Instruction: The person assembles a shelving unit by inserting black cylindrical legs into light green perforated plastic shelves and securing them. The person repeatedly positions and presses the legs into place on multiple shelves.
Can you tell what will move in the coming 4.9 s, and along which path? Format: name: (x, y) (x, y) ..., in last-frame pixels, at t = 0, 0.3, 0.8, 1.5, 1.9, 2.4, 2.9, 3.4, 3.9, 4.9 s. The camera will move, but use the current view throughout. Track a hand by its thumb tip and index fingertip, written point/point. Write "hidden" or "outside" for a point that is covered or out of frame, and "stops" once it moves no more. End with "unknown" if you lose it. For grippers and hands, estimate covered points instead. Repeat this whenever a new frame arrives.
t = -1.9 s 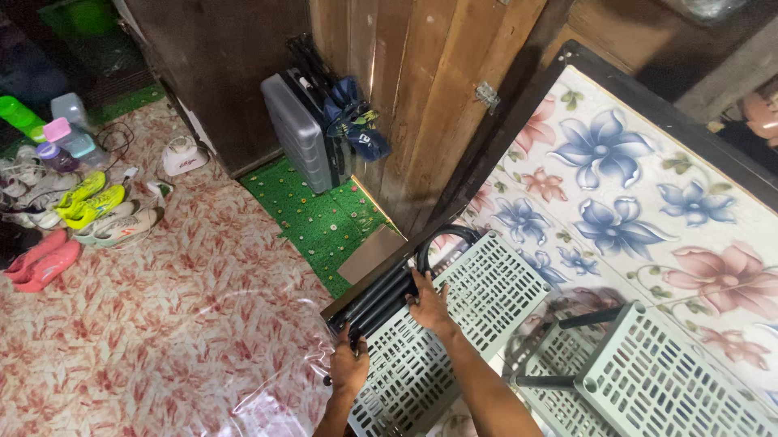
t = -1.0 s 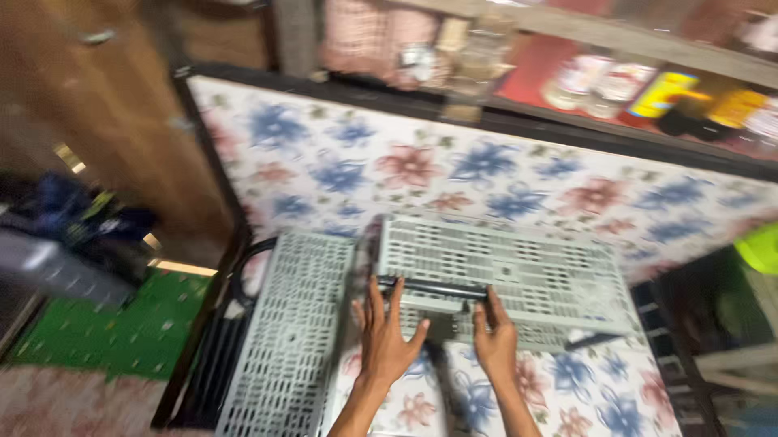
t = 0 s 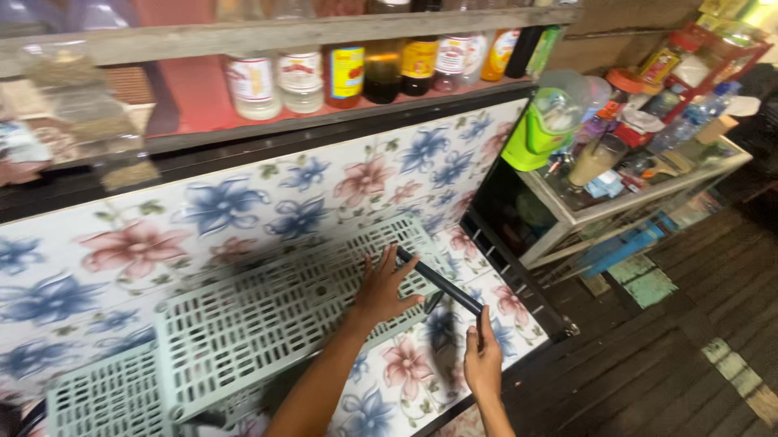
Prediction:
black cylindrical shelf leg: (440, 282) (448, 265) (447, 225) (417, 189) stops
left hand: (422, 301)/(416, 258) (429, 276)/(425, 236) (425, 228)/(416, 210) (418, 218)/(408, 215) stops
right hand: (470, 328)/(487, 305) (471, 307)/(489, 283) (465, 238)/(478, 213) (426, 165)/(428, 143) (421, 169)/(426, 155) (416, 172)/(421, 163) (420, 177)/(420, 166) (417, 174)/(417, 160) (408, 175)/(423, 163) (410, 180)/(429, 176)

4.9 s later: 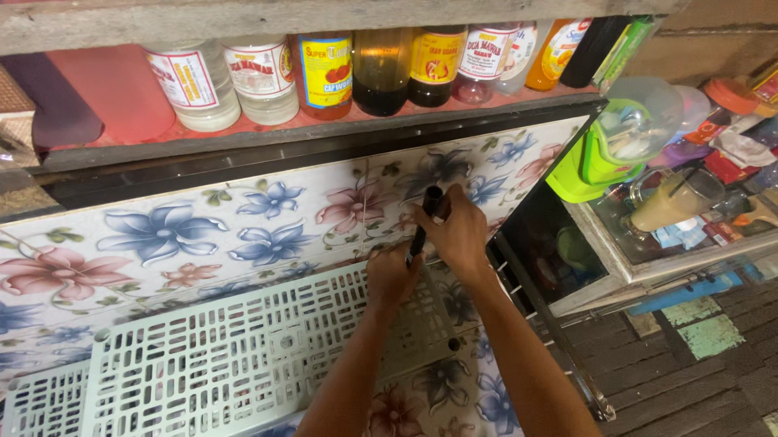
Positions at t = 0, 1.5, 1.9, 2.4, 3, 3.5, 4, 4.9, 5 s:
left hand: (426, 256)/(412, 249) (427, 257)/(411, 254) (425, 258)/(411, 252) (425, 258)/(410, 249) (426, 258)/(412, 248) (425, 259)/(410, 251) (425, 258)/(410, 248) (399, 289)/(395, 259) (379, 296)/(373, 265)
right hand: (419, 213)/(446, 210) (428, 207)/(435, 186) (427, 207)/(434, 188) (425, 211)/(435, 187) (426, 211)/(433, 191) (426, 212)/(432, 197) (423, 211)/(430, 194) (416, 267)/(425, 251) (411, 270)/(428, 248)

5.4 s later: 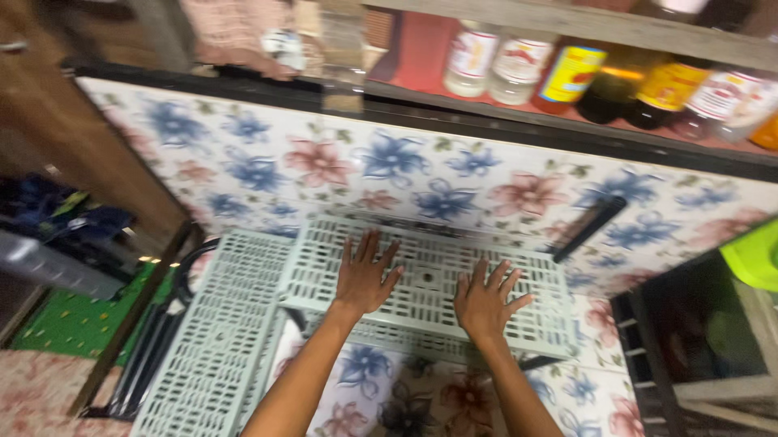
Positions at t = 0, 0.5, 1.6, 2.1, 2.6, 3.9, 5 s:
black cylindrical shelf leg: hidden hidden (163, 359) (151, 365) (203, 306) (346, 261) (309, 186)
left hand: (399, 269)/(394, 241) (312, 297)/(301, 265) (144, 401)/(130, 400) (146, 394)/(121, 394) (205, 342)/(170, 321) (324, 265)/(313, 226) (319, 219)/(310, 213)
right hand: (463, 279)/(486, 260) (337, 291)/(357, 264) (189, 333)/(184, 308) (155, 329)/(166, 303) (236, 307)/(249, 274) (351, 304)/(381, 272) (298, 169)/(307, 133)

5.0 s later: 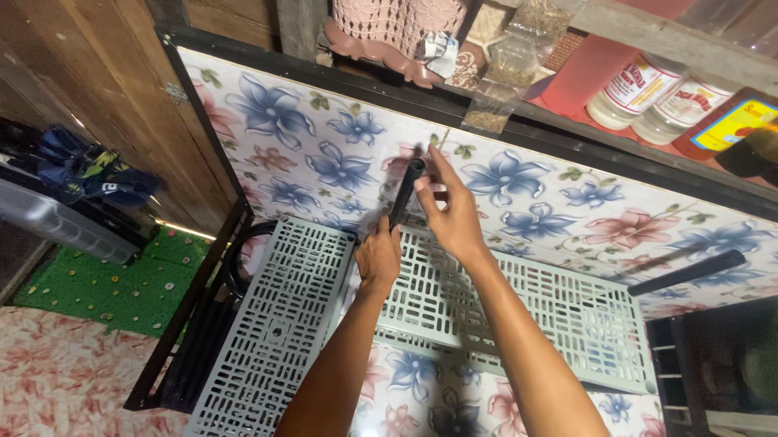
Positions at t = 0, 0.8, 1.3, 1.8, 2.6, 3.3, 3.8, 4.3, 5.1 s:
right hand: (418, 184)/(432, 145) (396, 169)/(411, 155) (397, 173)/(414, 171) (394, 172)/(422, 176) (401, 182)/(405, 160) (403, 176)/(412, 163) (398, 173)/(408, 161) (403, 174)/(406, 162) (393, 171)/(418, 175)

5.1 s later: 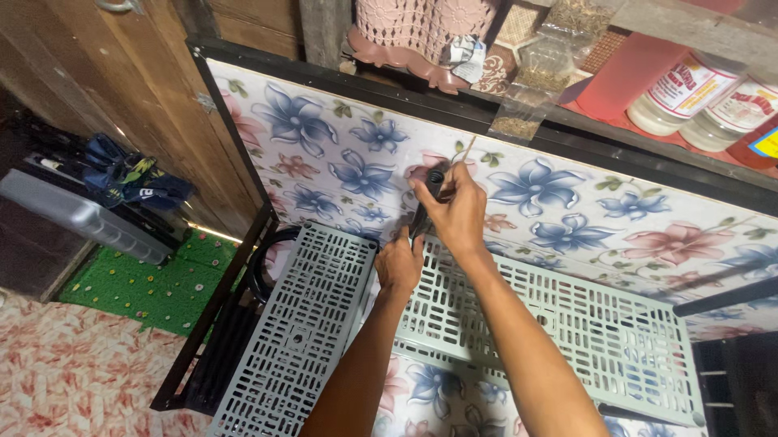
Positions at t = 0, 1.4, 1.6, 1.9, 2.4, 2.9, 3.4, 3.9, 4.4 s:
right hand: (417, 182)/(442, 186) (424, 186)/(429, 162) (421, 182)/(438, 179) (425, 187)/(428, 165) (427, 189)/(428, 166) (425, 188)/(433, 173) (423, 189)/(433, 171) (417, 187)/(436, 173) (407, 185)/(423, 175)

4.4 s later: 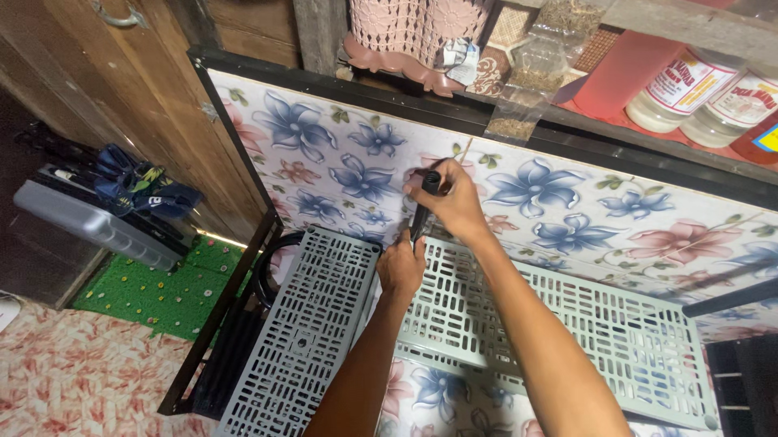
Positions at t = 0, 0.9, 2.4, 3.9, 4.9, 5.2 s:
black cylindrical shelf leg: hidden hidden (223, 376) (232, 339) (457, 359) (462, 361)
left hand: (422, 239)/(410, 238) (421, 260)/(403, 236) (292, 403)/(270, 372) (230, 380)/(218, 371) (416, 385)/(399, 339) (409, 375)/(395, 338)
right hand: (408, 190)/(424, 180) (415, 180)/(417, 191) (285, 380)/(291, 349) (253, 327)/(263, 293) (492, 376)/(531, 356) (513, 381)/(539, 355)

